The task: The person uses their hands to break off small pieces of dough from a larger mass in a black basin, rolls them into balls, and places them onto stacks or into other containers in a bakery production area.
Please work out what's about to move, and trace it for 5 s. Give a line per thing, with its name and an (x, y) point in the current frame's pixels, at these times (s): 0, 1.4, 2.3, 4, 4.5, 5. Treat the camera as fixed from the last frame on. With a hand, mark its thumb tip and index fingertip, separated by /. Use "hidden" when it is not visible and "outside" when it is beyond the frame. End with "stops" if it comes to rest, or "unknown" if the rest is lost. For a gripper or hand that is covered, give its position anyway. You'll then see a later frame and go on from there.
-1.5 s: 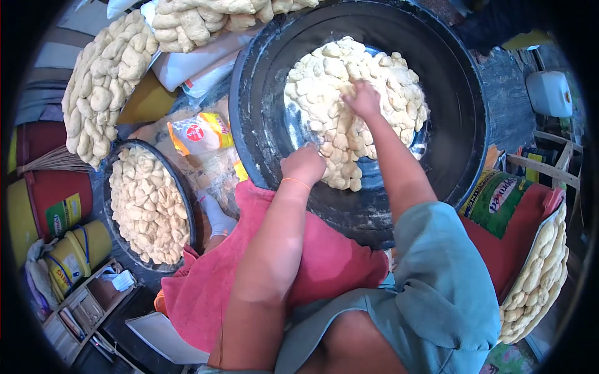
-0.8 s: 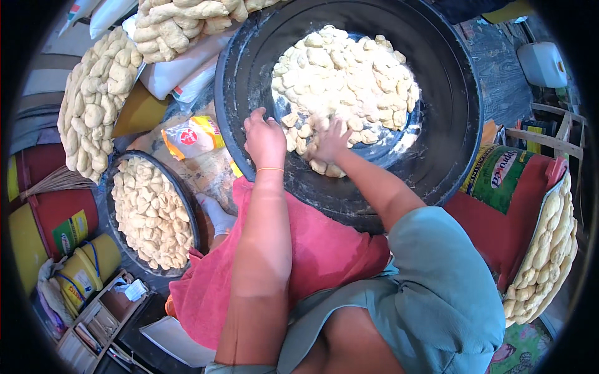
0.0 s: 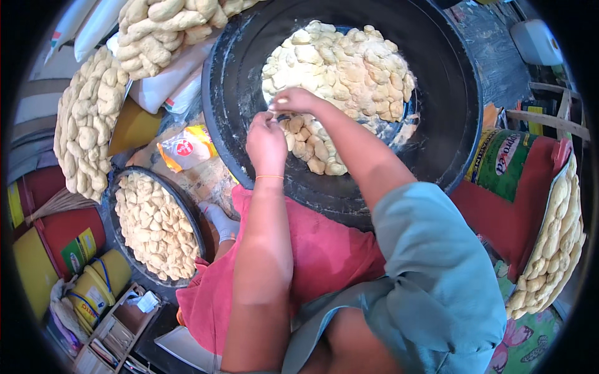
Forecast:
handful of dough pieces: (314, 145) (314, 145) (314, 145) (326, 151) (314, 147) (234, 136)
left hand: (273, 120)/(270, 116) (287, 118)/(286, 115) (291, 123)/(279, 112) (313, 172)/(324, 134) (307, 142)/(313, 123) (227, 129)/(228, 88)
right hand: (274, 113)/(279, 104) (387, 126)/(400, 126) (373, 124)/(381, 121) (332, 176)/(336, 139) (320, 152)/(323, 132) (251, 140)/(243, 98)

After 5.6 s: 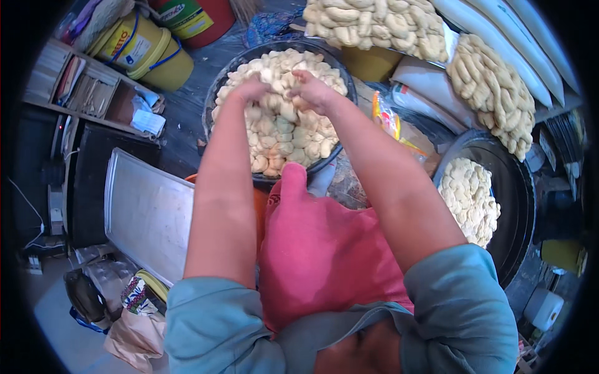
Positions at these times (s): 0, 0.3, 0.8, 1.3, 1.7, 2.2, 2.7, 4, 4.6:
handful of dough pieces: (280, 96) (281, 117) (295, 112) hidden hidden hidden hidden hidden hidden
left hand: (276, 87)/(267, 72) (270, 112)/(248, 105) (279, 104)/(269, 88) (290, 117)/(279, 92) (392, 147)/(403, 99) (469, 239)/(477, 216) (437, 225)/(435, 212) (455, 220)/(456, 201) (454, 211)/(457, 198)
right hand: (285, 97)/(292, 73) (303, 129)/(294, 103) (308, 110)/(306, 91) (363, 187)/(355, 161) (449, 238)/(456, 221) (422, 263)/(427, 254) (423, 232)/(422, 230) (474, 208)/(473, 204) (474, 218)/(472, 218)

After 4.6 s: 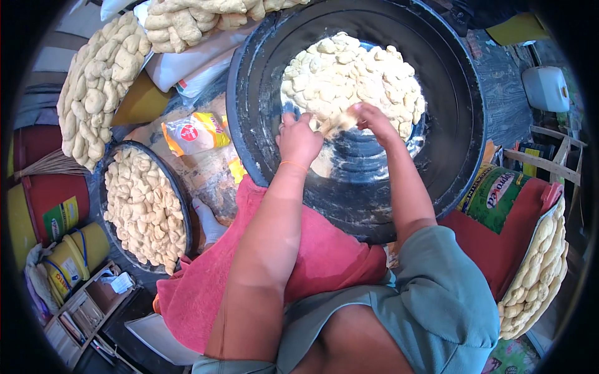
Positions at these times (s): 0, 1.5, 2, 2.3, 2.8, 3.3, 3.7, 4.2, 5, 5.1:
small lump of dough: hidden hidden hidden hidden hidden hidden (317, 136) (343, 153) (348, 213) (355, 207)
left hand: (316, 134)/(309, 115) (323, 139)/(308, 121) (322, 140)/(307, 124) (325, 140)/(312, 123) (324, 143)/(309, 125) (322, 144)/(308, 128) (316, 136)/(303, 124) (348, 157)/(341, 148) (346, 189)/(343, 184) (350, 191)/(349, 184)
right hand: (361, 103)/(360, 102) (352, 114)/(350, 106) (324, 80)/(332, 69) (339, 85)/(343, 81) (319, 71)/(320, 59) (335, 116)/(334, 108) (327, 142)/(323, 133) (350, 159)/(347, 144) (361, 227)/(360, 220) (365, 221)/(364, 211)

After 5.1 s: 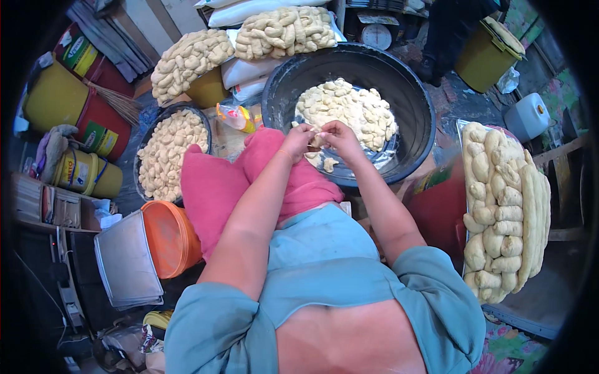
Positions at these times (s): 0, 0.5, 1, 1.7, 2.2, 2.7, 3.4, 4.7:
left hand: (316, 131)/(317, 131) (315, 127)/(319, 126) (313, 124)/(316, 123) (320, 129)/(321, 130) (320, 133)/(323, 127) (324, 133)/(326, 133) (322, 129)/(322, 138) (315, 109)/(313, 115)
right hand: (320, 138)/(320, 134) (323, 134)/(324, 127) (318, 136)/(321, 125) (318, 140)/(327, 126) (323, 131)/(323, 132) (327, 132)/(326, 139) (324, 135)/(319, 132) (346, 165)/(356, 148)

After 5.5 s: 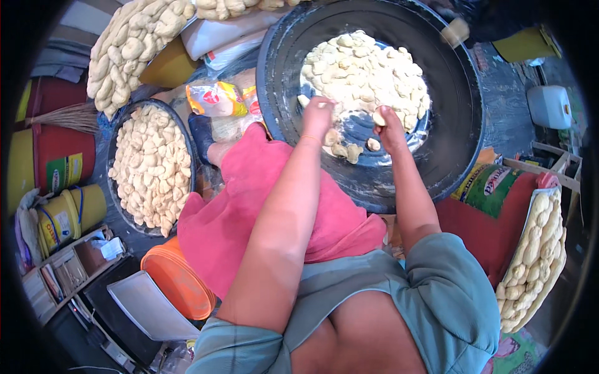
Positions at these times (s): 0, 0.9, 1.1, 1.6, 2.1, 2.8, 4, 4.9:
elongated piece of dough: hidden hidden hidden (340, 108) (354, 116) (335, 108) (336, 103) hidden
left hand: (335, 105)/(335, 104) (309, 91)/(310, 93) (305, 92)/(306, 93) (309, 92)/(311, 94) (327, 100)/(329, 106) (322, 89)/(328, 95) (338, 103)/(338, 100) (352, 225)/(339, 201)
right hand: (380, 109)/(373, 109) (337, 123)/(334, 120) (332, 123)/(337, 117) (340, 116)/(345, 113) (352, 105)/(353, 95) (334, 114)/(332, 102) (343, 106)/(347, 99) outside

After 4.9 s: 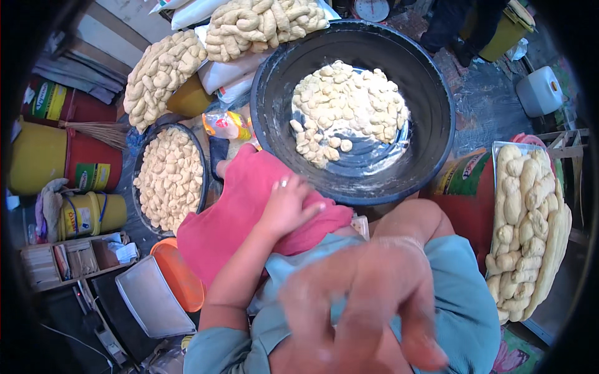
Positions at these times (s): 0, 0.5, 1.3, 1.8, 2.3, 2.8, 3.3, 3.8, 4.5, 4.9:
pink towel: (253, 210) (253, 210) (261, 231) (265, 224) (270, 218) stops
left hand: (320, 205)/(310, 186) (305, 250)/(300, 232) (261, 322)/(252, 314) (258, 335)/(254, 326) (220, 292)/(209, 278) (216, 253)/(203, 236) (216, 240)/(207, 221) (278, 157)/(272, 141) (308, 152)/(298, 119) (397, 145)/(402, 91)
right hand: (408, 373)/(337, 372) outside (362, 243)/(361, 238) (343, 222)/(348, 218) (341, 225)/(337, 211) (320, 234)/(316, 222) (337, 223)/(334, 223) (342, 197)/(344, 186) (338, 208)/(336, 186) (339, 204)/(339, 183)

